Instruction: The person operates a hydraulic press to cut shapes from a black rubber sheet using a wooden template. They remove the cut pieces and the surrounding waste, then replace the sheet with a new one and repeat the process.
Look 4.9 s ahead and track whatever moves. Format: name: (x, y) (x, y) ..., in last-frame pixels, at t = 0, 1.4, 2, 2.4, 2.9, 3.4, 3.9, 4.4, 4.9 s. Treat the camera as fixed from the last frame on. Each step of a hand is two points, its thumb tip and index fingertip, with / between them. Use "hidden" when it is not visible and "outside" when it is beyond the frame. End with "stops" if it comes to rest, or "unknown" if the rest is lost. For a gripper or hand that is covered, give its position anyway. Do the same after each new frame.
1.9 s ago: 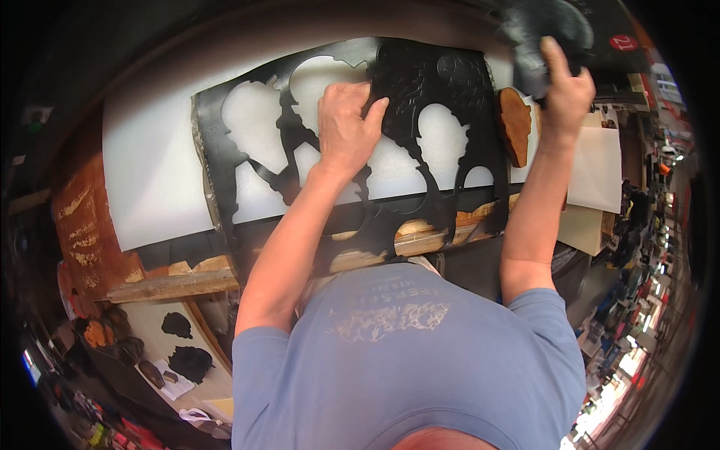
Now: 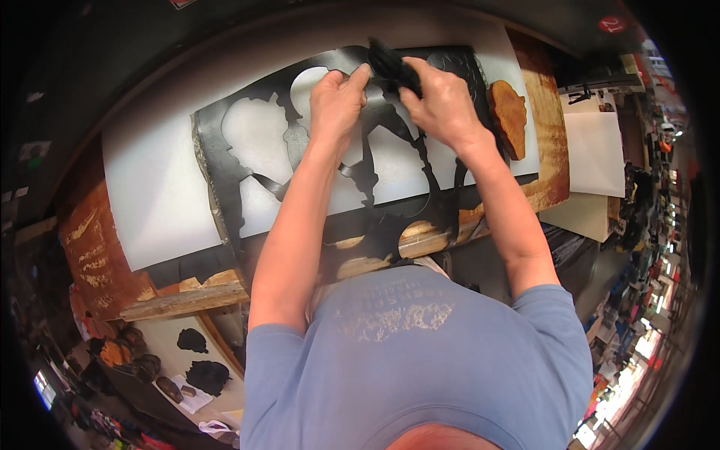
stack of black rubber cutouts: (394, 65) (413, 59) (449, 61) (509, 60) (477, 35) (507, 42) (461, 57) (455, 64) (482, 81)
black rubber sheet with holes: (354, 169) (348, 166) (351, 165) (362, 164) (362, 164) (362, 164) (362, 164) (368, 164) (373, 166)
left hand: (365, 68)/(363, 87) (352, 80)/(345, 84) (350, 80)/(343, 81) (331, 90)/(319, 82) (420, 61)/(418, 54) (424, 22)/(411, 22) (415, 71)/(414, 81) (434, 73)/(436, 82) (421, 80)/(431, 94)
right hand: (404, 88)/(406, 66) (409, 69)/(419, 56) (444, 55)/(449, 52) (509, 50)/(512, 50) (478, 31)/(477, 34) (524, 23)/(526, 24) (469, 71)/(472, 50) (466, 82)/(463, 60) (485, 96)/(490, 77)

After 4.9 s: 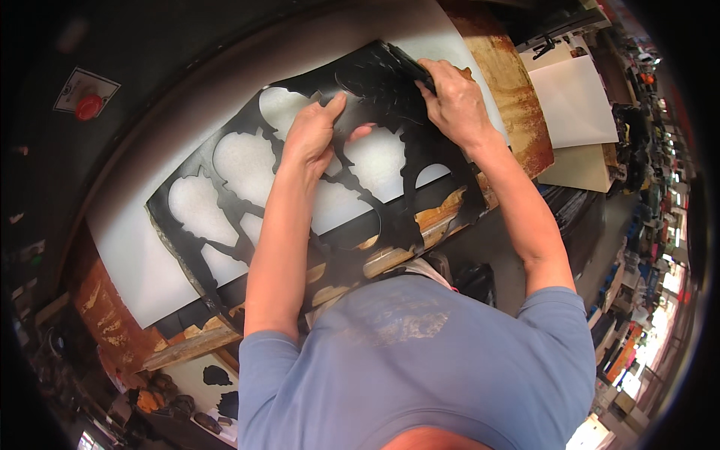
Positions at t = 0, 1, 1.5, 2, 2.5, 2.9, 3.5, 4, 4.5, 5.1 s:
stack of black rubber cutouts: (412, 67) (386, 70) (414, 51) (414, 43) (491, 7) (470, 35) (301, 150) (283, 167) (295, 160) (297, 222)
black rubber sheet with holes: (328, 186) (329, 185) (328, 183) (327, 180) (327, 180) (313, 185) stops
left hand: (343, 90)/(362, 99) (344, 78)/(364, 83) (343, 83)/(360, 92) (346, 71)/(338, 51) (367, 75)/(360, 52) (389, 75)/(357, 49) (283, 155)/(282, 134) (284, 186)/(250, 158) (293, 181)/(271, 164) (276, 245)/(270, 214)
right hand: (421, 83)/(419, 61) (396, 94)/(392, 60) (424, 59)/(421, 45) (418, 57)/(421, 52) (492, 6)/(495, 4) (469, 45)/(472, 36) (329, 150)/(332, 100) (308, 177)/(281, 138) (311, 174)/(292, 124) (313, 226)/(303, 204)

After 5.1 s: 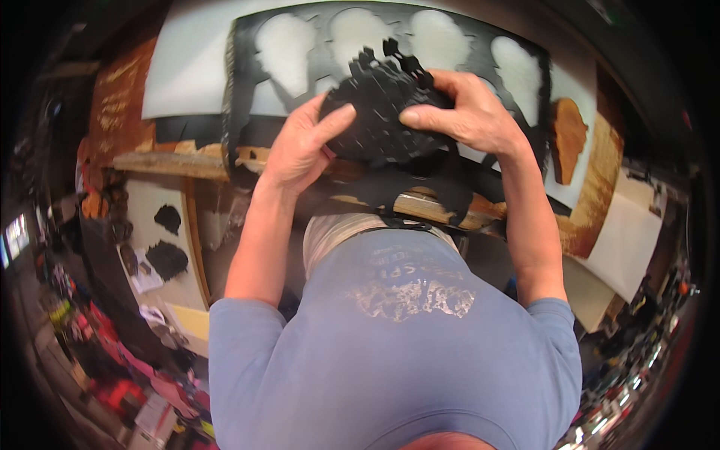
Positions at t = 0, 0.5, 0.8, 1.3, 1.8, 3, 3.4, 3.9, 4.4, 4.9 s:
stack of black rubber cutouts: (382, 110) (325, 209) (200, 209) (182, 209) (167, 216) (167, 216) hidden hidden hidden hidden
black rubber sheet with holes: (388, 118) (388, 118) (388, 118) (388, 118) (388, 118) (352, 111) (346, 111) (389, 133) (478, 275) (415, 352)
wooden cutting template: (568, 136) (568, 136) (568, 136) (568, 136) (568, 136) (589, 134) (582, 129) stops
left hand: (353, 108)/(361, 88) (318, 208)/(317, 180) (188, 223)/(185, 218) (176, 220)/(181, 223) (159, 227)/(159, 225) (185, 130)/(195, 137) (212, 72)/(227, 78) (289, 82)/(311, 81) (494, 309)/(496, 299) (461, 405)/(454, 404)
right hand: (403, 117)/(401, 100) (332, 208)/(325, 177) (278, 81)/(285, 76) (305, 71)/(310, 66) (274, 97)/(274, 93) (547, 125)/(569, 119) (479, 180)/(510, 178) (434, 284)/(434, 283) (434, 397)/(434, 394) outside

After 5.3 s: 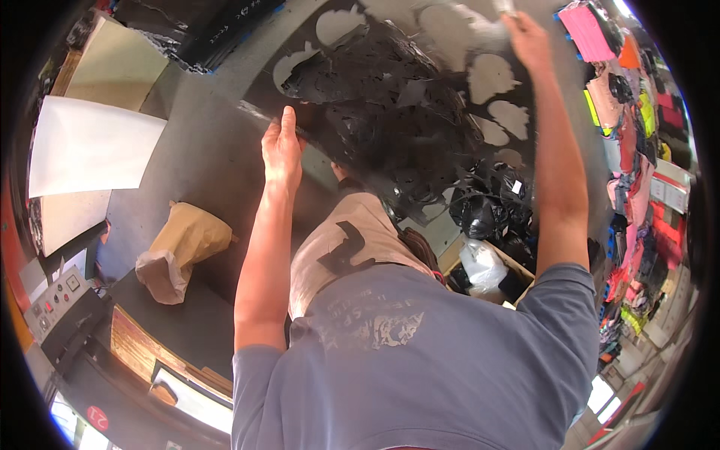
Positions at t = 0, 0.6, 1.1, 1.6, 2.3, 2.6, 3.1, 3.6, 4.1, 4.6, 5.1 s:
uncut black rubber sheet: (202, 13) (202, 13) (202, 13) (202, 13) (200, 4) outside outside (215, 20) (204, 16) (175, 54) (222, 137)
left hand: (291, 109)/(296, 115) (228, 179)/(237, 180) (160, 79)/(170, 79) (195, 119)/(196, 124) (192, 52)/(196, 58) (182, 37)/(184, 44) (140, 37)/(154, 36) (151, 7)/(149, 16) outside (59, 72)/(55, 91) (130, 212)/(147, 229)
right hand: (500, 18)/(509, 15) (384, 165)/(387, 166) (274, 40)/(280, 37) outside outside outside unknown

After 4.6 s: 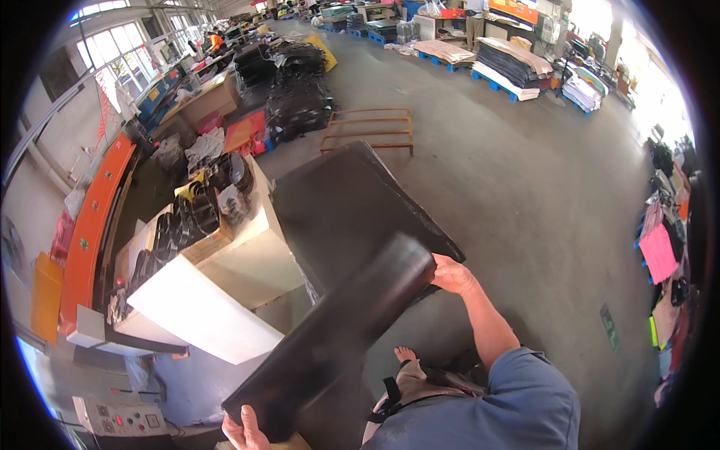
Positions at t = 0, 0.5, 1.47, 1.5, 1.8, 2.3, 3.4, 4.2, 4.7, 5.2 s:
uncut black rubber sheet: (338, 332) (346, 418) (355, 418) (356, 419) (206, 448) outside outside outside outside hidden
left hand: (259, 410)/(241, 399) outside outside outside unknown
right hand: (431, 272)/(417, 261) (381, 361)/(387, 358) (357, 349)/(364, 347) (351, 348)/(357, 348) (210, 333)/(209, 327) outside outside outside outside unknown

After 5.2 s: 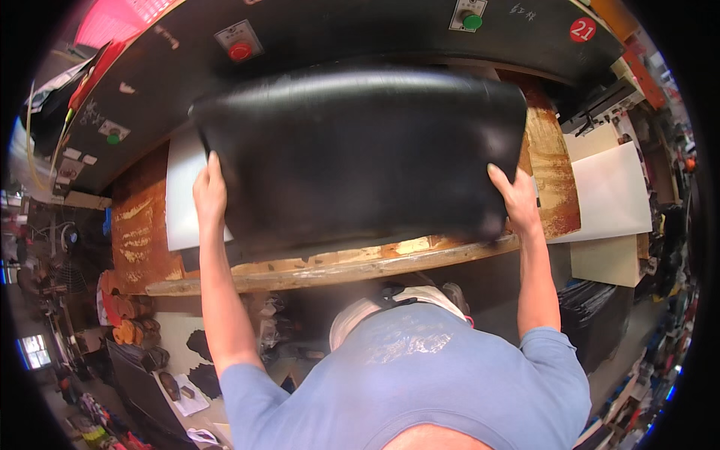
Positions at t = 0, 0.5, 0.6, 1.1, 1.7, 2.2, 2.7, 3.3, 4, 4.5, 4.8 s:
uncut black rubber sheet: (360, 157) (366, 198) (362, 199) (364, 162) (356, 149) (358, 155) (362, 159) (361, 151) stops
wooden cutting template: (511, 141) (511, 141) (511, 141) (511, 141) (511, 141) (511, 141) (511, 141) (503, 128) (293, 163) (270, 174) (267, 171)
left hand: (216, 155)/(221, 172) (222, 268)/(227, 282) (227, 273)/(229, 288) (217, 129)/(217, 142) (238, 139)/(228, 136) (238, 151)/(225, 143) (240, 149)/(230, 141) (247, 168)/(243, 153) (218, 167)/(224, 152) (225, 164)/(233, 150) (226, 162)/(233, 149)
right hand: (489, 170)/(488, 163) (502, 224)/(495, 213) (487, 233)/(479, 226) (469, 121)/(469, 126) (464, 117)/(464, 112) (468, 129)/(466, 123) (471, 133)/(472, 127) (488, 140)/(510, 113) (318, 184)/(270, 187) (282, 213)/(271, 162) (282, 212)/(266, 162)

